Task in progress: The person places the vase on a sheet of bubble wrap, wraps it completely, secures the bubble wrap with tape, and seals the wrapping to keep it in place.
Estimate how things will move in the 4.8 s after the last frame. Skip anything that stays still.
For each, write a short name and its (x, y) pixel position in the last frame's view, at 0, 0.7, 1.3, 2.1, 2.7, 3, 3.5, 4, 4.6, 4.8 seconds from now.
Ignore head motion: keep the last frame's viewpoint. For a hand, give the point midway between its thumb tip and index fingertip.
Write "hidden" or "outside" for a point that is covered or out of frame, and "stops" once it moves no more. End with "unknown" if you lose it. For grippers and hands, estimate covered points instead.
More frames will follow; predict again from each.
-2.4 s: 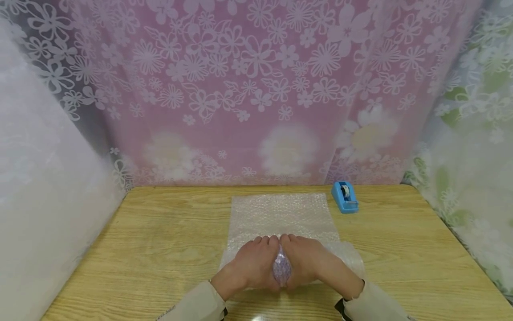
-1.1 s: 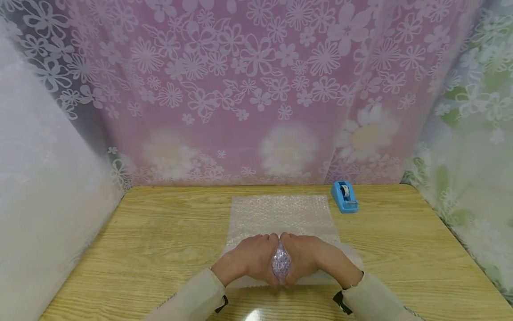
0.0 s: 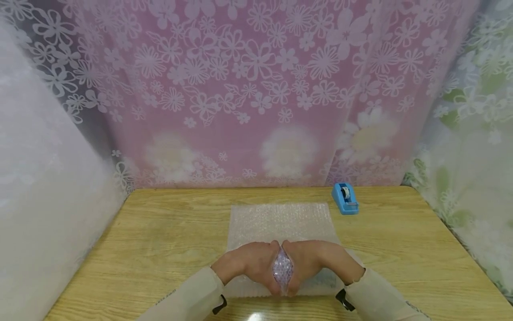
left hand: (283, 276) (284, 276) (287, 274) (286, 275) (284, 269) (284, 263) (286, 263) (281, 259) stops
right hand: (290, 278) (287, 281) (287, 258) (291, 266) stops

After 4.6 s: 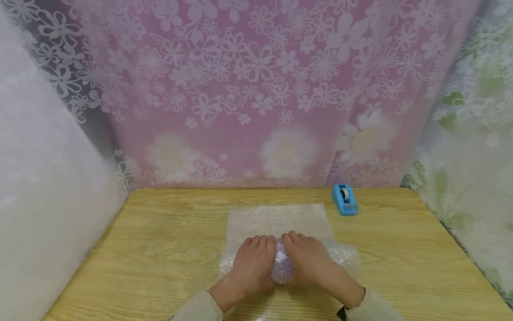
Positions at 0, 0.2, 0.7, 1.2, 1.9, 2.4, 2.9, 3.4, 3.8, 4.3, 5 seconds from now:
purple and blue vase in bubble wrap: (286, 261) (286, 261) (285, 268) (285, 275) (285, 271) (282, 267) (282, 265) stops
left hand: (278, 259) (278, 260) (277, 272) (277, 281) (277, 279) (276, 278) (277, 274) (277, 269) stops
right hand: (289, 262) (290, 264) (287, 274) (291, 283) (291, 280) (287, 277) (286, 272) (286, 268) stops

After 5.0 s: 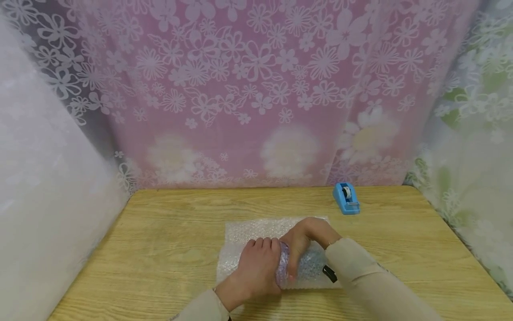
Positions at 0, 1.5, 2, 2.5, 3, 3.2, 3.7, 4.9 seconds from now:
purple and blue vase in bubble wrap: (285, 262) (285, 256) (286, 255) (286, 255) (284, 253) stops
left hand: (280, 267) (282, 262) (281, 264) (281, 262) (282, 260) (282, 258) (283, 256) (280, 255)
right hand: (286, 265) (285, 248) (287, 244) (288, 250) (288, 257) (284, 252) stops

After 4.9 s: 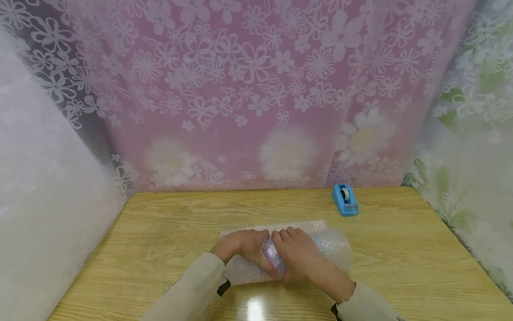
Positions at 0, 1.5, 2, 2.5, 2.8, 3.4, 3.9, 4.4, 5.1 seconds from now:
left hand: (278, 258) (279, 259) (275, 259) (274, 246) (273, 252) stops
right hand: (281, 255) (285, 264) (285, 263) (286, 262) (285, 261) (285, 258) (283, 256) (281, 257) (279, 259)

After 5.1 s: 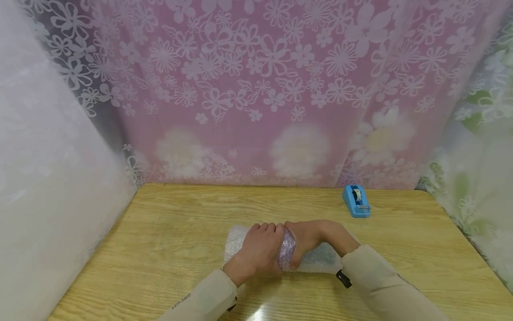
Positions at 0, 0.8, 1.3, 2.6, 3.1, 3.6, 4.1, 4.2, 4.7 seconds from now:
purple and blue vase in bubble wrap: (290, 250) (293, 245) (291, 242) (290, 238) (289, 240) (292, 247) stops
left hand: (287, 249) (288, 246) (287, 246) (286, 233) (287, 241) (288, 248) stops
right hand: (290, 255) (294, 244) (292, 241) (289, 238) (292, 242) (297, 251) (296, 250) (296, 250) (293, 240)

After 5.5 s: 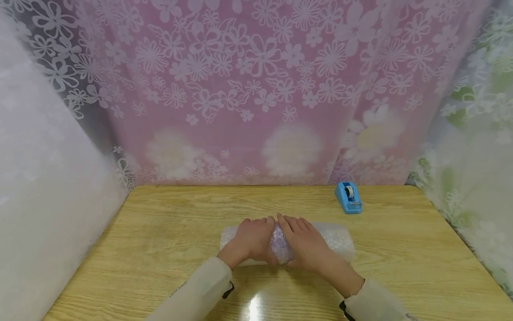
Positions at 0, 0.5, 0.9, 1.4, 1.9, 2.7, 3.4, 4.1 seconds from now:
purple and blue vase in bubble wrap: (285, 243) (282, 244) (285, 254) (285, 255) (283, 254) (284, 250) (283, 245) (282, 244)
left hand: (280, 244) (277, 247) (280, 258) (281, 260) (280, 252) (279, 249) (277, 248) (276, 245)
right hand: (286, 239) (285, 241) (288, 252) (289, 257) (287, 256) (288, 248) (283, 241) (282, 241)

